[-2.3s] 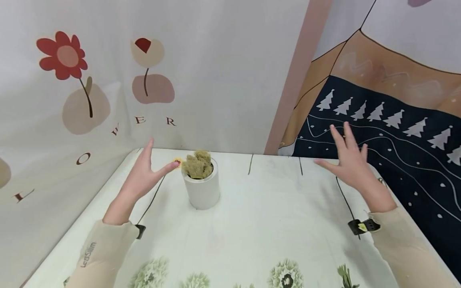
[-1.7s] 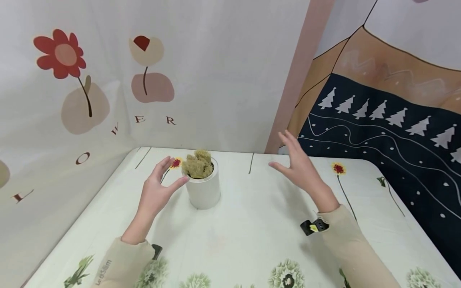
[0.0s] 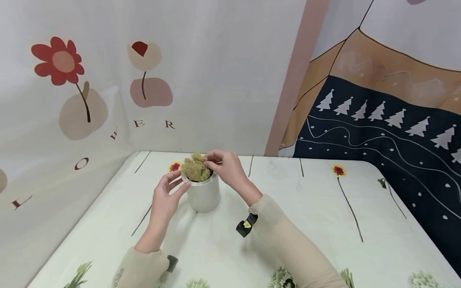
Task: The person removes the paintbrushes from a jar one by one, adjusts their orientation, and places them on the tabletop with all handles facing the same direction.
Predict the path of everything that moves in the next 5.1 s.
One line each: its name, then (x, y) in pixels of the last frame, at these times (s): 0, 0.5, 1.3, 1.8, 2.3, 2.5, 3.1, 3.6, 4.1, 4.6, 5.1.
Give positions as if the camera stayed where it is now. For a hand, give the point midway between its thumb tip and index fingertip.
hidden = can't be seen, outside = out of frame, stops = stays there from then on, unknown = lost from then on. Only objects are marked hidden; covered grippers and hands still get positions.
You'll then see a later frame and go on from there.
wide paintbrush with orange handle: (201, 160) (204, 158) (220, 136) (237, 138) (251, 151) (253, 156) (252, 168) (251, 174) (249, 182) stops
right hand: (196, 162) (202, 155) (226, 115) (243, 115) (256, 129) (258, 134) (256, 146) (254, 154) (251, 163) stops

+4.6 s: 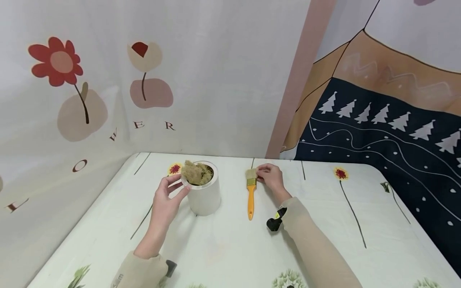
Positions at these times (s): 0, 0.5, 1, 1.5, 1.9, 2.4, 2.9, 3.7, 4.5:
right hand: (251, 170) (254, 168) (249, 165) (238, 164) (226, 165) (212, 170) (200, 178) (200, 175) (203, 161)

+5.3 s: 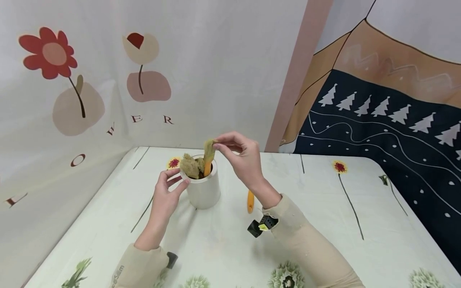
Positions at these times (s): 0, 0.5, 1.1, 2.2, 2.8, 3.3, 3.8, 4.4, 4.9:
narrow paintbrush with orange handle: (208, 161) (211, 158) (222, 150) (244, 158) (255, 161) (260, 166) (264, 170) (265, 176) (265, 181)
right hand: (208, 144) (215, 138) (226, 131) (248, 135) (256, 138) (261, 142) (264, 146) (265, 153) (265, 158)

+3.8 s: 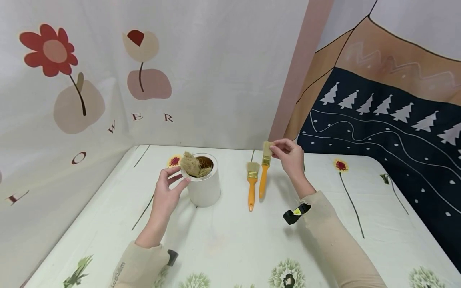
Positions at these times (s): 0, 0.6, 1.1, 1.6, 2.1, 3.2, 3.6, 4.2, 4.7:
narrow paintbrush with orange handle: (265, 169) (265, 175) (267, 179) (266, 182) (265, 184) (266, 188) stops
right hand: (265, 145) (266, 152) (266, 157) (265, 161) (263, 164) (247, 156) (228, 158) (201, 172) (198, 175)

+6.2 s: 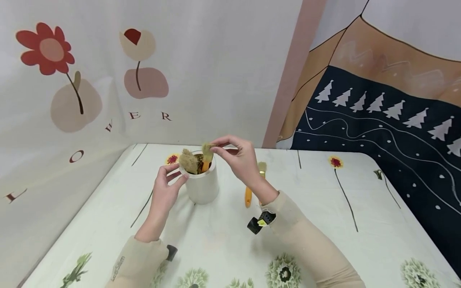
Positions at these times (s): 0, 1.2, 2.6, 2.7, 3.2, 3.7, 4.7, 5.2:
narrow paintbrush with orange handle: (207, 159) (232, 146) (274, 171) (273, 171) (271, 176) stops
right hand: (205, 148) (242, 124) (274, 149) (274, 151) (272, 158) (270, 162) (270, 158) (254, 155)

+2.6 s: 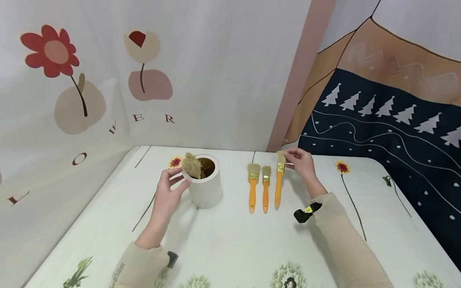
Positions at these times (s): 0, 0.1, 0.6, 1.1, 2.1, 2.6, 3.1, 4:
narrow paintbrush with orange handle: (279, 178) (279, 178) (275, 181) (277, 184) stops
right hand: (279, 152) (279, 155) (276, 162) (275, 165) (275, 162) (258, 159) (224, 157) (190, 166)

